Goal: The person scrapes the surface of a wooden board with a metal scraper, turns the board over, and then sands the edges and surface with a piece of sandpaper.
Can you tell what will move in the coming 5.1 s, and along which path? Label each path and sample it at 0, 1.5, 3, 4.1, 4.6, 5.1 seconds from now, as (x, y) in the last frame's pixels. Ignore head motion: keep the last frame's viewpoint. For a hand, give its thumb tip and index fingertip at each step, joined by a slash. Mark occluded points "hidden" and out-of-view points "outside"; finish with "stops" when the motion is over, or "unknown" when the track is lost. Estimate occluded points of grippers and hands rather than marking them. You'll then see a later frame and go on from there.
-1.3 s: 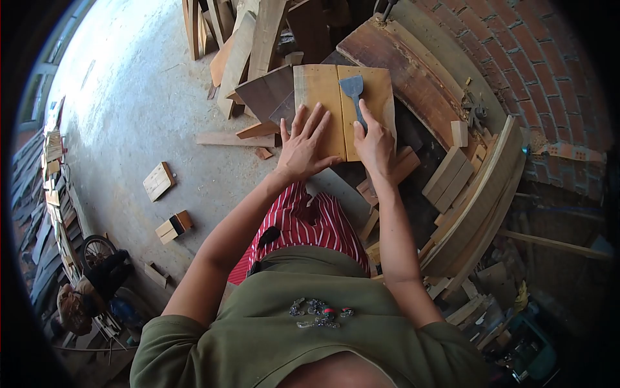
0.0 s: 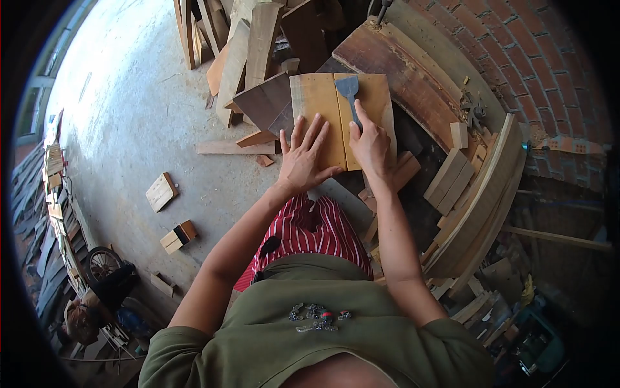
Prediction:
metal scraper with wide blade: (352, 102) (352, 100) (381, 126) (356, 130) (350, 128) (349, 113)
right hand: (351, 122)/(358, 100) (353, 122)/(360, 99) (376, 147)/(384, 128) (356, 156)/(359, 132) (352, 154)/(354, 131) (349, 136)/(351, 114)

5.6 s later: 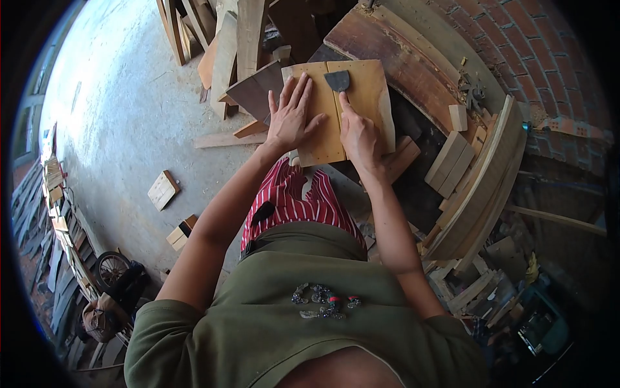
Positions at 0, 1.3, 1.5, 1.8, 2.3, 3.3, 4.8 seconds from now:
metal scraper with wide blade: (341, 92) (339, 78) (340, 114) (337, 114) (333, 105) (340, 83) (340, 88)
right hand: (343, 117)/(344, 96) (343, 99)/(342, 80) (346, 137)/(345, 113) (343, 141)/(342, 115) (340, 132)/(338, 108) (343, 107)/(344, 85) (345, 112)/(345, 91)

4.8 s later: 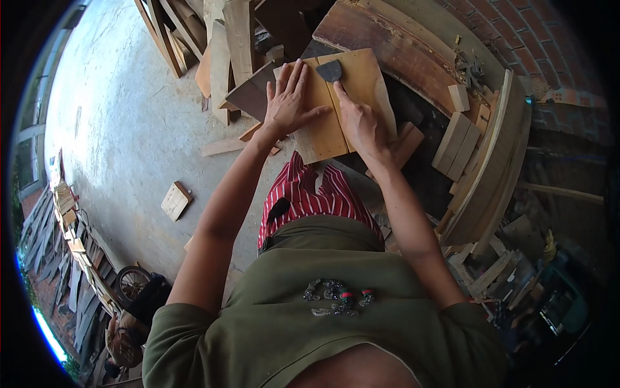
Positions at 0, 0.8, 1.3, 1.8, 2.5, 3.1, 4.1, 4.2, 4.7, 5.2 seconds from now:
metal scraper with wide blade: (334, 81) (330, 115) (331, 119) (326, 102) (322, 94) (320, 89) (339, 81) (354, 90) (362, 133) (345, 146)
left hand: (327, 112)/(303, 64) (316, 128)/(304, 65) (316, 128)/(304, 65) unknown
right hand: (341, 105)/(339, 84) (345, 147)/(338, 117) (341, 146)/(338, 119) (335, 132)/(332, 106) (333, 126)/(329, 96) (328, 113)/(327, 87) (341, 97)/(341, 73) (354, 105)/(357, 80) (368, 155)/(368, 132) (354, 174)/(351, 147)

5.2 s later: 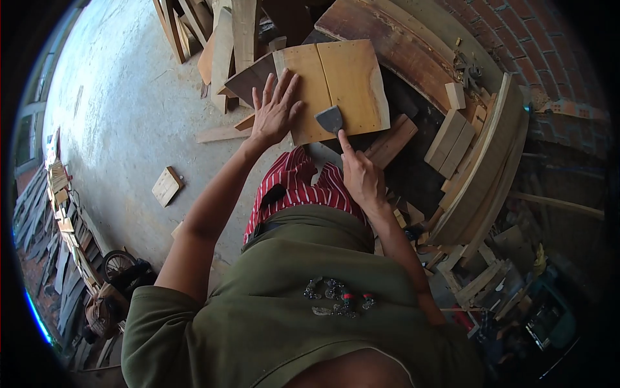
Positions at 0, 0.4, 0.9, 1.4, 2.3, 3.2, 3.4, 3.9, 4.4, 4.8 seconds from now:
metal scraper with wide blade: (336, 130) (332, 127) (328, 117) (326, 109) (324, 100) (323, 92) (318, 79) (320, 81) (317, 75) (315, 65)
right hand: (344, 159)/(342, 131) (342, 157)/(338, 126) (332, 150)/(334, 119) (331, 135)/(334, 109) (329, 126)/(332, 101) (328, 114)/(329, 89) (326, 104)/(326, 80) (325, 102)/(326, 79) (323, 95)/(324, 74) (321, 86)/(321, 64)

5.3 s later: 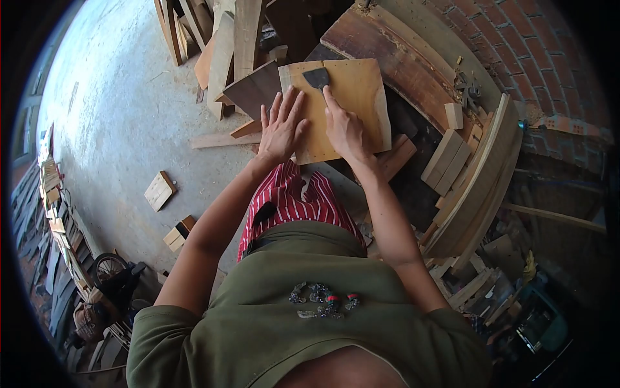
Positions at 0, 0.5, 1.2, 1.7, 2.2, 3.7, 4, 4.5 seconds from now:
metal scraper with wide blade: (323, 89) (319, 68) (352, 141) (351, 130) (347, 108) (346, 98) (342, 89) (345, 91)
left hand: (307, 121)/(301, 93) (306, 122)/(301, 93) (328, 95)/(320, 62) (328, 115)/(318, 62) (328, 120)/(310, 60) unknown
right hand: (327, 110)/(329, 88) (322, 88)/(326, 68) (354, 166)/(359, 141) (351, 152)/(355, 126) (348, 134)/(353, 109) (346, 119)/(348, 95) (345, 111)/(348, 87) (345, 111)/(347, 88)

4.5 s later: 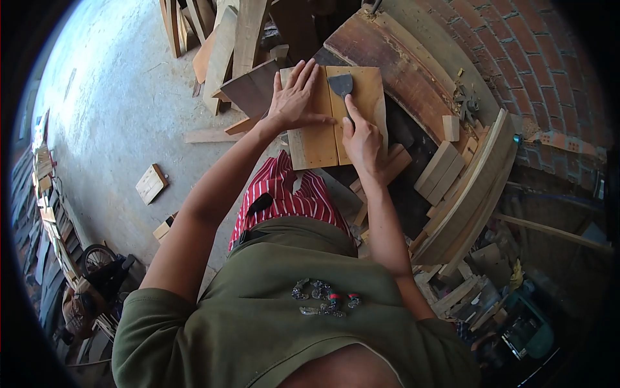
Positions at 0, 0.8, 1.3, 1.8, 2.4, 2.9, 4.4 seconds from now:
metal scraper with wide blade: (346, 99) (340, 78) (373, 128) (369, 159) (386, 203) (379, 203) (343, 162)
yellow wooden board with centre seam: hidden (332, 116) (332, 116) (333, 114) (333, 113) (335, 114) (321, 128)
right hand: (344, 119)/(349, 96) (341, 99)/(346, 76) (368, 146)/(379, 123) (365, 176)/(376, 154) (381, 218)/(393, 200) (366, 209)/(376, 198) (343, 182)/(350, 158)

